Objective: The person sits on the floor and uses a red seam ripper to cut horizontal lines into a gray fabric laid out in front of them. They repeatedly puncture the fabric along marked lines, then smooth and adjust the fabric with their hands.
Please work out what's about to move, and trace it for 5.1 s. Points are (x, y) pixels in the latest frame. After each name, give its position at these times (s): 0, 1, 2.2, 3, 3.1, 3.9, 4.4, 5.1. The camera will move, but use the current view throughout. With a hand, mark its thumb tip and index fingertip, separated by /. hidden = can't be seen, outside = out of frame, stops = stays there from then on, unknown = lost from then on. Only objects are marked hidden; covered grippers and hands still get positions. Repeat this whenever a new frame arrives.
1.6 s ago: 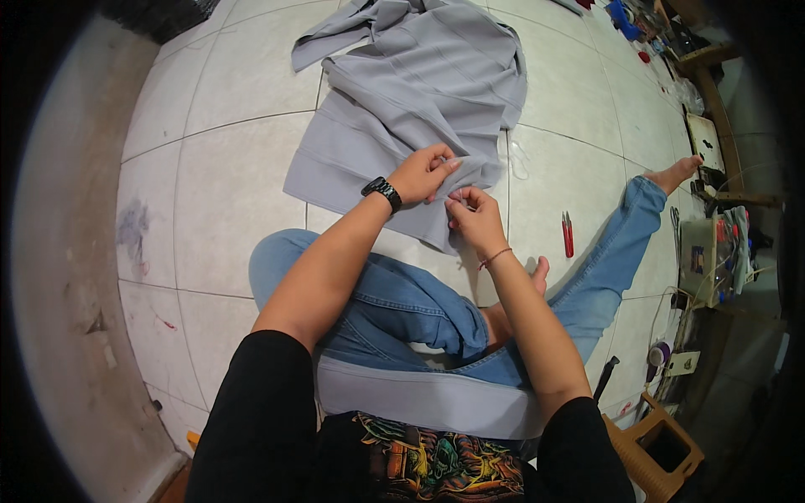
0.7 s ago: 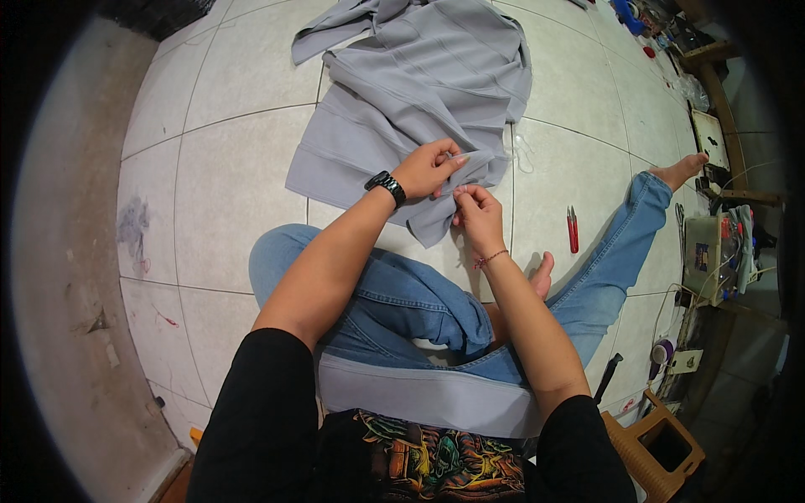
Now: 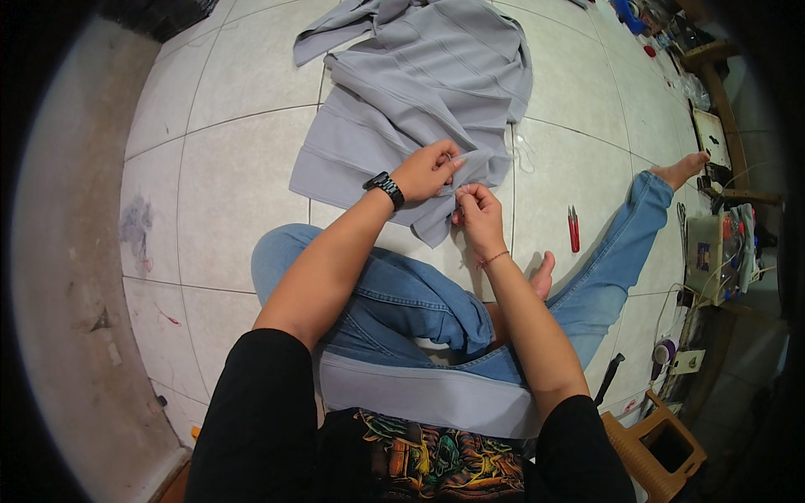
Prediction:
left hand: (463, 164)/(458, 166) (462, 166)/(457, 163) (387, 134)/(355, 121) (386, 136)/(363, 111) (381, 136)/(355, 112) stops
right hand: (458, 190)/(456, 194) (471, 191)/(473, 193) (481, 183)/(479, 187) (525, 250)/(530, 242) (498, 235)/(504, 227) (504, 235)/(515, 219) (471, 179)/(469, 195) (473, 213)/(481, 208)

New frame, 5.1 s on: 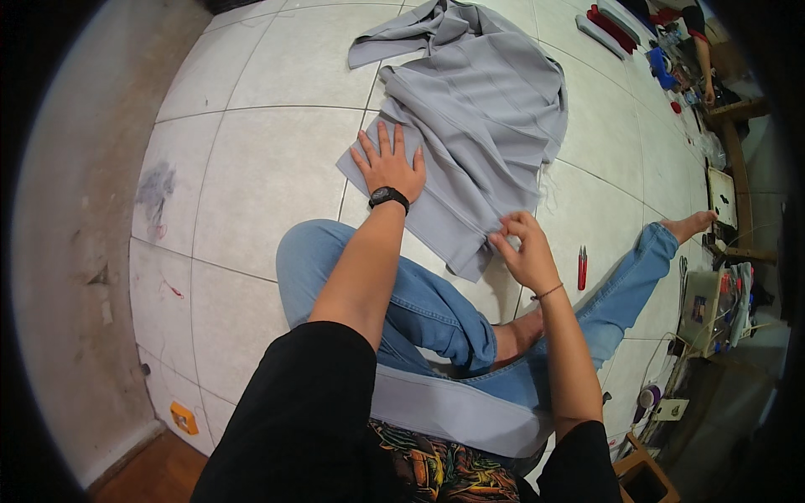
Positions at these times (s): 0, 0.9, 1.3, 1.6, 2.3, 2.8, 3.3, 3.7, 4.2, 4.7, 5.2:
right hand: (495, 238)/(502, 235) (610, 300)/(606, 314) (692, 360)/(689, 363) (645, 300)/(645, 295) (489, 256)/(485, 245) (485, 278)/(487, 276) (511, 283)/(520, 284) (503, 277)/(500, 289) (524, 276)/(533, 269) (523, 317)/(537, 319) (495, 261)/(495, 272)

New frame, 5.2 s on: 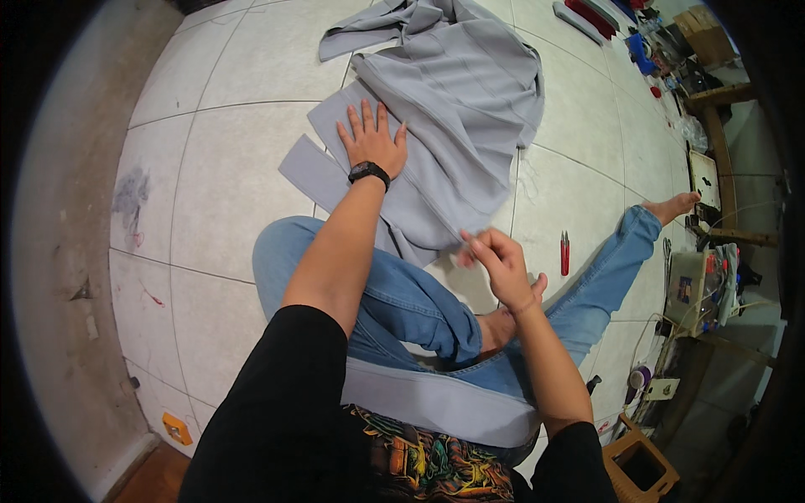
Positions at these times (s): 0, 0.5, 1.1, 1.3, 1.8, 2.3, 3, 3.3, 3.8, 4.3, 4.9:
left hand: (403, 127)/(379, 103) (401, 128)/(378, 105) (402, 129)/(379, 105) (403, 129)/(379, 106) (392, 124)/(367, 102) (389, 117)/(361, 102) (391, 121)/(362, 102) (384, 122)/(363, 103) (384, 125)/(365, 104) unknown
right hand: (475, 250)/(476, 261) (534, 290)/(547, 289) (528, 333)/(539, 349) (542, 321)/(557, 320) (518, 268)/(512, 290) (520, 291)/(533, 292) (537, 307)/(551, 308) (495, 255)/(495, 264) (549, 315)/(558, 325) (516, 247)/(515, 261) (521, 292)/(533, 278)

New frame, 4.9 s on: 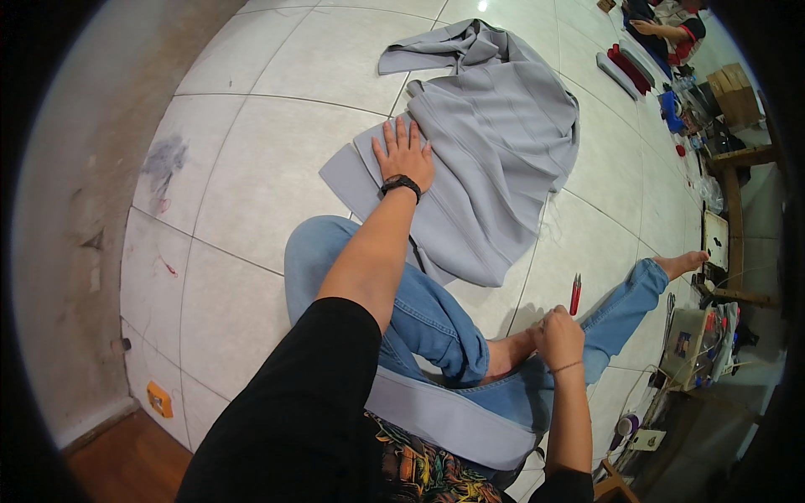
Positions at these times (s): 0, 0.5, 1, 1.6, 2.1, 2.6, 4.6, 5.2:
right hand: (531, 325)/(544, 313) (529, 339)/(529, 356) (527, 323)/(540, 315) (528, 356)/(536, 375) (499, 304)/(507, 303) (477, 290)/(488, 282) (390, 158)/(404, 129) (411, 198)/(426, 168)

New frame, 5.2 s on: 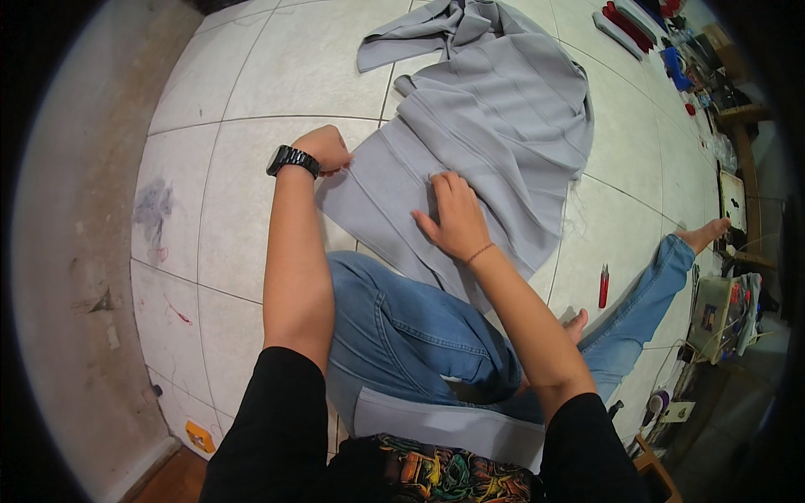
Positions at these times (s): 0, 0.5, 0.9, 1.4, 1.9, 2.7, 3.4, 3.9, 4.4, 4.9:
left hand: (351, 158)/(340, 167) (370, 115)/(376, 123) (337, 100)/(341, 104) (387, 106)/(357, 144) (332, 83)/(357, 107) (316, 89)/(326, 88) (369, 113)/(366, 135) (273, 102)/(279, 101) (372, 133)/(344, 161) (217, 139)/(237, 127)

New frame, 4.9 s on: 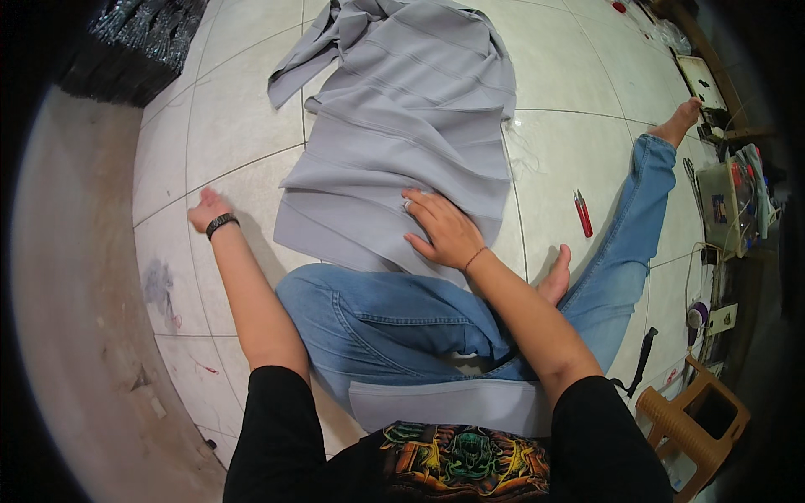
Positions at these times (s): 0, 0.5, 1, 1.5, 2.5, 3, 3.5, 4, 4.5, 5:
left hand: (188, 211)/(202, 194) (77, 238)/(80, 221) (421, 178)/(418, 165) (436, 223)/(438, 171) (384, 154)/(350, 135) (378, 151)/(340, 134) (375, 149)/(337, 134) unknown
right hand: (411, 236)/(410, 208) (409, 233)/(408, 206) (504, 214)/(498, 193) (502, 215)/(500, 213) (552, 239)/(567, 232) (493, 179)/(485, 200) (530, 220)/(533, 213) (588, 233)/(602, 238) (527, 239)/(549, 220) (466, 199)/(468, 197)

